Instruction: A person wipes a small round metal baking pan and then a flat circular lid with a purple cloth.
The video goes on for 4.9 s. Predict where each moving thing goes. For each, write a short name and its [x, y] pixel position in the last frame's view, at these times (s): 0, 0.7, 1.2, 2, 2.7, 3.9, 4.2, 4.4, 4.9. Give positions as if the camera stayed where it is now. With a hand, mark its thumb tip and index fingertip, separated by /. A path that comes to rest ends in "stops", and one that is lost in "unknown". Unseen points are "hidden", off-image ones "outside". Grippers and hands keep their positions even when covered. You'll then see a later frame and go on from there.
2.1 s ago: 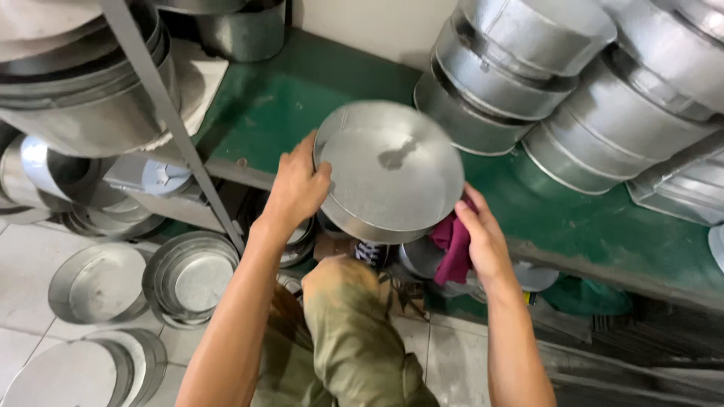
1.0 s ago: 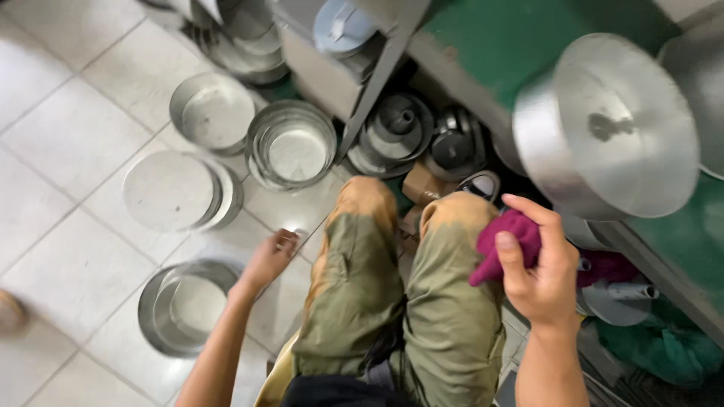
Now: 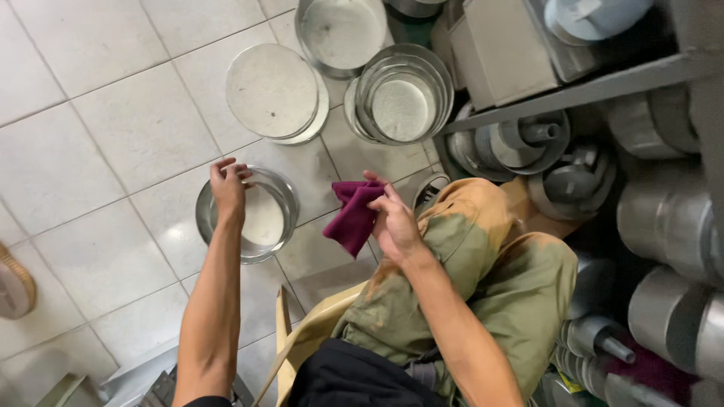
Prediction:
purple cloth: [354, 214] [326, 227] [330, 244] [325, 243] [331, 238] [513, 350] outside outside outside
flat circular metal lid: [271, 90] [271, 90] [271, 90] [271, 90] [271, 90] [411, 188] [551, 347] [551, 380] [550, 326]
small shiny round cake tin: [253, 217] [244, 222] [219, 222] [242, 224] [261, 224] stops
left hand: [234, 171]/[234, 166] [215, 221]/[209, 212] [180, 245]/[178, 243] [201, 242]/[200, 238] [250, 108]/[247, 134] [359, 206]/[339, 177] [554, 353]/[535, 324] [582, 395]/[560, 360] [549, 324]/[548, 322]
right hand: [369, 211]/[367, 178] [299, 214]/[306, 208] [305, 240]/[314, 229] [296, 240]/[307, 228] [306, 229]/[311, 223] [522, 363]/[559, 336] outside outside outside

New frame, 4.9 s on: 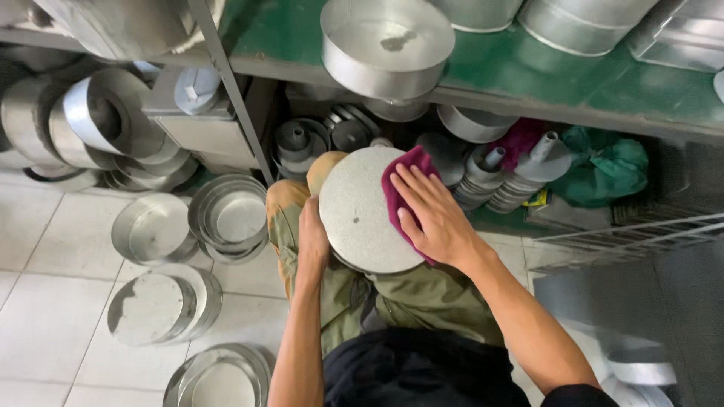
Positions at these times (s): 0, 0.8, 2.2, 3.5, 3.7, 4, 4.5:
purple cloth: [409, 194] [415, 198] [414, 228] [360, 211] [392, 237] [387, 184] [409, 225]
left hand: [321, 209]/[337, 209] [317, 216]/[333, 216] [318, 216]/[333, 220] [311, 210]/[324, 206] [315, 215]/[328, 213] [310, 213]/[323, 212] [318, 205]/[331, 203]
right hand: [401, 219]/[391, 184] [398, 224]/[390, 187] [382, 255]/[370, 219] [327, 237]/[313, 199] [363, 271]/[346, 232] [365, 186]/[369, 149] [380, 252]/[373, 211]

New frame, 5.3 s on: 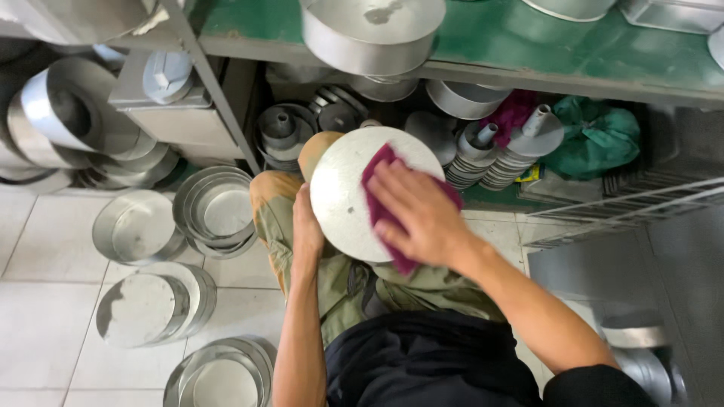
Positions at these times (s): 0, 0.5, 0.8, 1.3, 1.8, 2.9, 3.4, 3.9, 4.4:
purple cloth: [404, 203] [348, 196] [404, 200] [351, 207] [395, 154] [360, 166] [397, 168] [365, 223] [380, 161]
right hand: [375, 236]/[366, 188] [315, 232]/[301, 184] [377, 230]/[370, 183] [319, 240]/[303, 193] [374, 159]/[381, 117] [317, 192]/[310, 149] [377, 196]/[375, 148] [342, 266]/[319, 221] [342, 176]/[341, 129]

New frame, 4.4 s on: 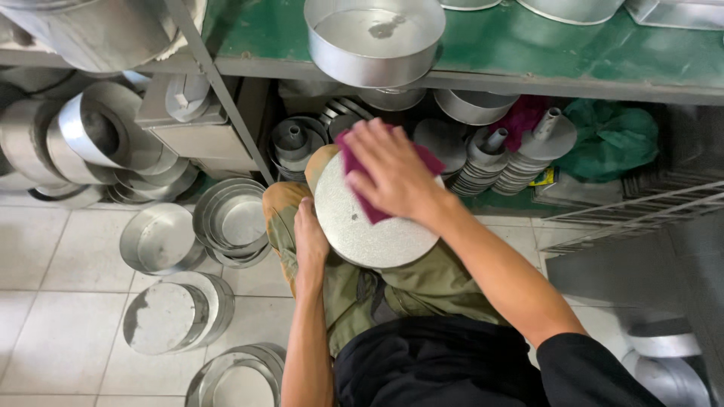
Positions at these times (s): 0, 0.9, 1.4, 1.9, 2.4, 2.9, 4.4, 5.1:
purple cloth: [385, 172] [373, 175] [398, 186] [355, 221] [392, 161] [389, 230] [349, 216] [380, 176]
left hand: [305, 208]/[326, 213] [313, 216]/[322, 214] [322, 210]/[329, 209] [315, 208]/[320, 200] [310, 212]/[324, 205] [328, 213]/[330, 205] [323, 213]/[326, 203] [316, 212]/[319, 207]
right hand: [348, 187]/[346, 143] [334, 190]/[330, 148] [377, 213]/[374, 169] [328, 258]/[310, 214] [373, 163]/[383, 127] [368, 266]/[348, 222] [322, 250]/[304, 207] [341, 199]/[339, 157]

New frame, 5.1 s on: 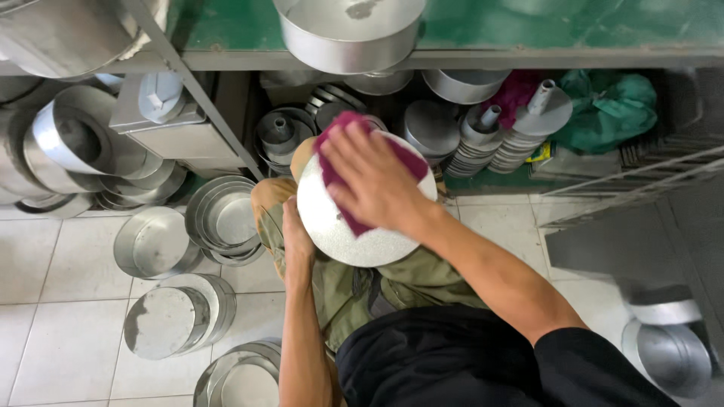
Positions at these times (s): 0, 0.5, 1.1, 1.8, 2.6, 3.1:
purple cloth: [366, 170] [401, 170] [369, 230] [344, 207] [344, 200] [391, 161]
right hand: [327, 196]/[321, 152] [381, 200]/[379, 152] [342, 273]/[322, 227] [315, 247]/[298, 197] [313, 238]/[298, 189] [372, 171]/[379, 126]

